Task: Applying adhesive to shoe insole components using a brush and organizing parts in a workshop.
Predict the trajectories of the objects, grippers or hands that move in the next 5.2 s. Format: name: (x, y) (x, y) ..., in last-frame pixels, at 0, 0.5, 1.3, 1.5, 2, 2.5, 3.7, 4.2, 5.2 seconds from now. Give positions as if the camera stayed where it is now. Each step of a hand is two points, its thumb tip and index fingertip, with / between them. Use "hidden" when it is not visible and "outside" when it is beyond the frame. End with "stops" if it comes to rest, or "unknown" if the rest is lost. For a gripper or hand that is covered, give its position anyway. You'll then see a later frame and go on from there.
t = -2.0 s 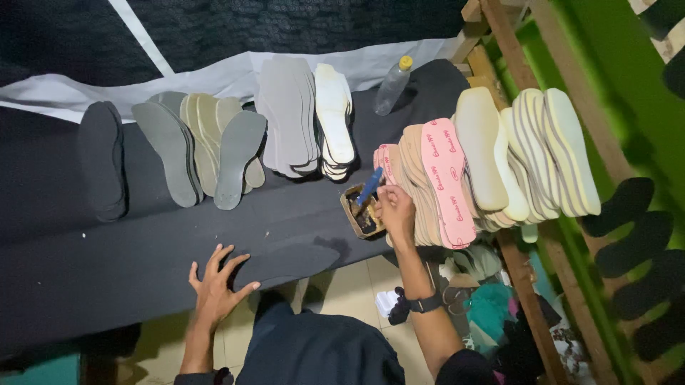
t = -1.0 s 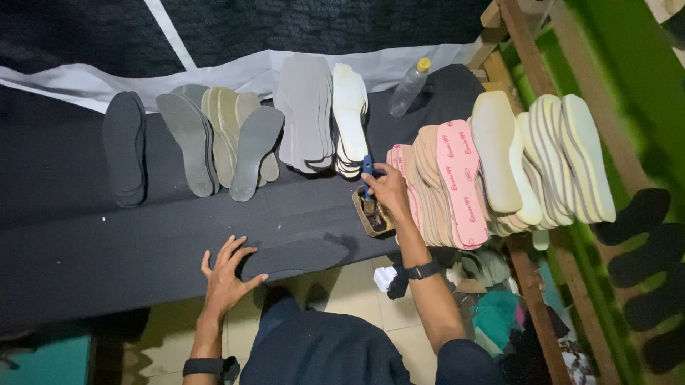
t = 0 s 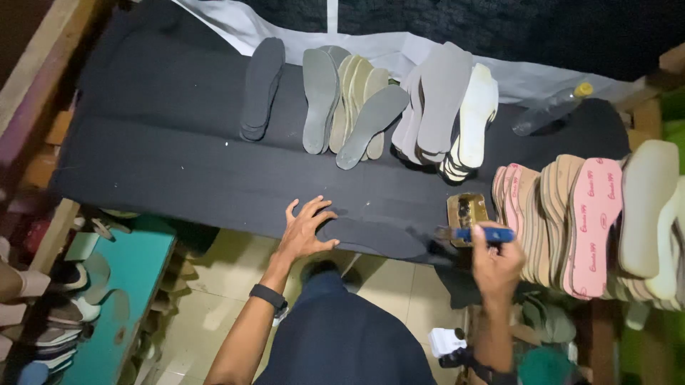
blue-handled glue brush: (474, 234) (378, 227) (389, 233) (410, 238) (406, 231) (391, 229) (377, 233) (370, 230) (420, 247)
left hand: (336, 246)/(335, 219) (326, 244)/(326, 219) stops
right hand: (477, 228)/(483, 226) (378, 223)/(385, 224) (387, 227)/(394, 230) (409, 232)/(415, 236) (401, 225)/(409, 229) (390, 225)/(396, 227) (379, 229)/(383, 230) (370, 225)/(376, 227) (420, 242)/(422, 246)

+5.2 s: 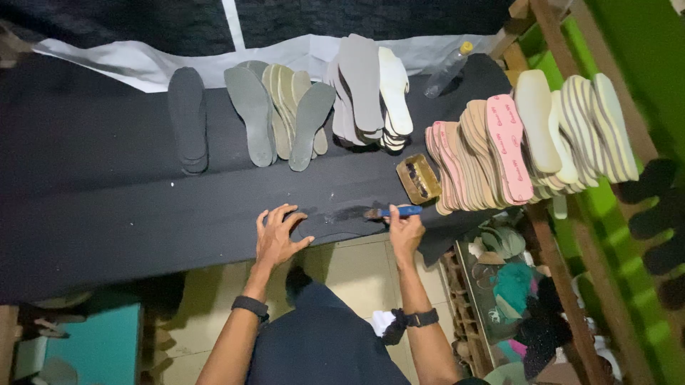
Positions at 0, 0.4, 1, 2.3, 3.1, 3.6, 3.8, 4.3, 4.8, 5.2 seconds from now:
blue-handled glue brush: (394, 212) (401, 212) (394, 213) (357, 219) (353, 222) (371, 223) (388, 223) (390, 227) (389, 223) (407, 213)
right hand: (392, 207)/(395, 211) (400, 207)/(404, 209) (392, 206)/(395, 210) (355, 215)/(360, 215) (351, 217)/(357, 217) (367, 219)/(372, 220) (384, 218)/(389, 219) (389, 222)/(393, 223) (389, 219)/(395, 219) (405, 209)/(409, 211)

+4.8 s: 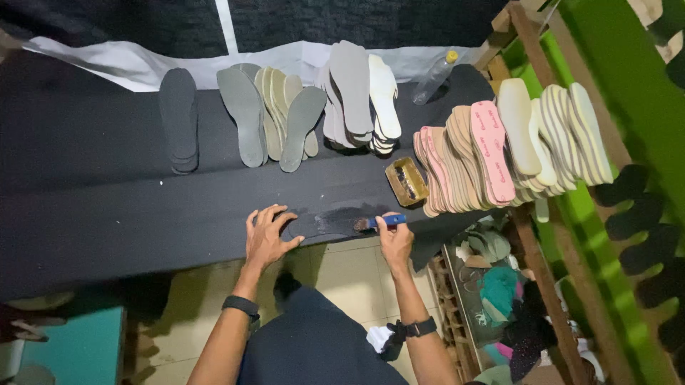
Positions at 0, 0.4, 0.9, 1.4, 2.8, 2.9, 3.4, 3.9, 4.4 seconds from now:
blue-handled glue brush: (380, 221) (397, 212) (405, 216) (405, 217) (422, 214) (433, 206) (423, 172) (437, 160) (363, 195)
right hand: (380, 217)/(385, 218) (395, 208)/(399, 211) (403, 210)/(408, 214) (403, 212)/(408, 214) (422, 209)/(427, 213) (432, 202)/(436, 204) (421, 168)/(427, 169) (433, 156)/(439, 156) (358, 191)/(362, 186)

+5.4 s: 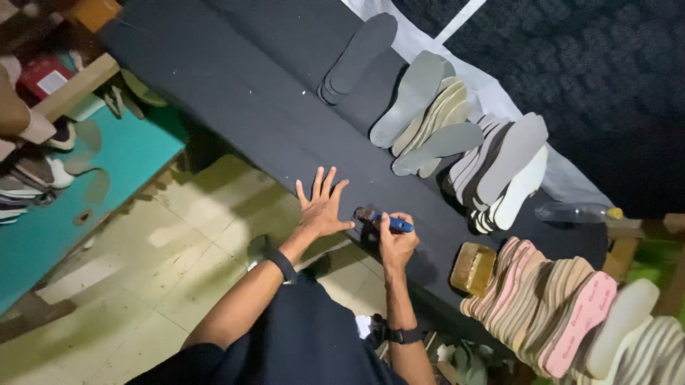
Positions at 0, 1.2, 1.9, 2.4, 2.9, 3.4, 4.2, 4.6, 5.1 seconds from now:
blue-handled glue brush: (383, 220) (385, 228) (382, 222) (386, 230) (395, 240) (403, 252) (403, 250) (398, 252) (373, 239)
right hand: (387, 214)/(392, 218) (387, 223)/(391, 226) (385, 218)/(387, 220) (388, 223)/(390, 227) (397, 232)/(400, 235) (405, 246)/(407, 249) (406, 246)/(407, 251) (400, 248)/(402, 251) (376, 233)/(377, 236)

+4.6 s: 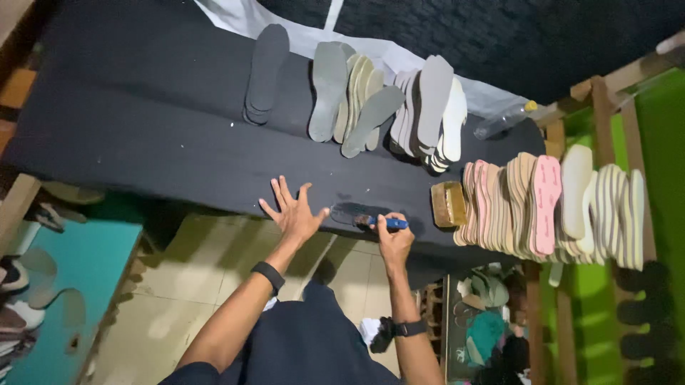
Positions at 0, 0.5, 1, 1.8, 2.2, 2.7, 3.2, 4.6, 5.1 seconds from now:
blue-handled glue brush: (381, 221) (356, 220) (361, 222) (357, 221) (358, 220) (378, 221) (386, 217) (493, 207) hidden
black insole: (369, 217) (369, 217) (369, 217) (369, 217) (369, 217) (369, 217) (369, 217) (418, 222) (383, 232)
left hand: (329, 215)/(307, 186) (331, 211)/(309, 185) (331, 211)/(309, 185) (329, 211)/(307, 185) (329, 211)/(306, 184) (326, 209)/(306, 185) (330, 215)/(309, 184) (382, 238)/(389, 210) (361, 254)/(353, 223)
right hand: (381, 216)/(384, 219) (356, 215)/(358, 217) (363, 217)/(368, 219) (357, 217)/(362, 217) (357, 215)/(363, 216) (378, 215)/(383, 216) (385, 212)/(388, 214) (491, 204)/(513, 198) unknown

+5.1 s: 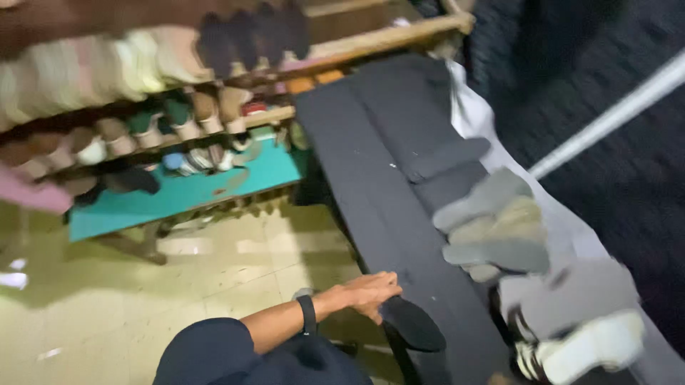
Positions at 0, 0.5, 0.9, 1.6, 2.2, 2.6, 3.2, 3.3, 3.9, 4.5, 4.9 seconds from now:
black insole: (409, 321) (363, 208) (304, 140) (317, 58) (329, 1) outside (321, 3) (321, 5) outside stops
left hand: (378, 322)/(398, 294) (358, 240)/(351, 211) (310, 177)/(298, 154) (316, 102)/(311, 81) (318, 31)/(316, 12) (314, 33)/(313, 15) (309, 42)/(307, 25) (310, 45)/(308, 26) (286, 91)/(292, 92) (264, 151)/(268, 149) (302, 202)/(305, 197)

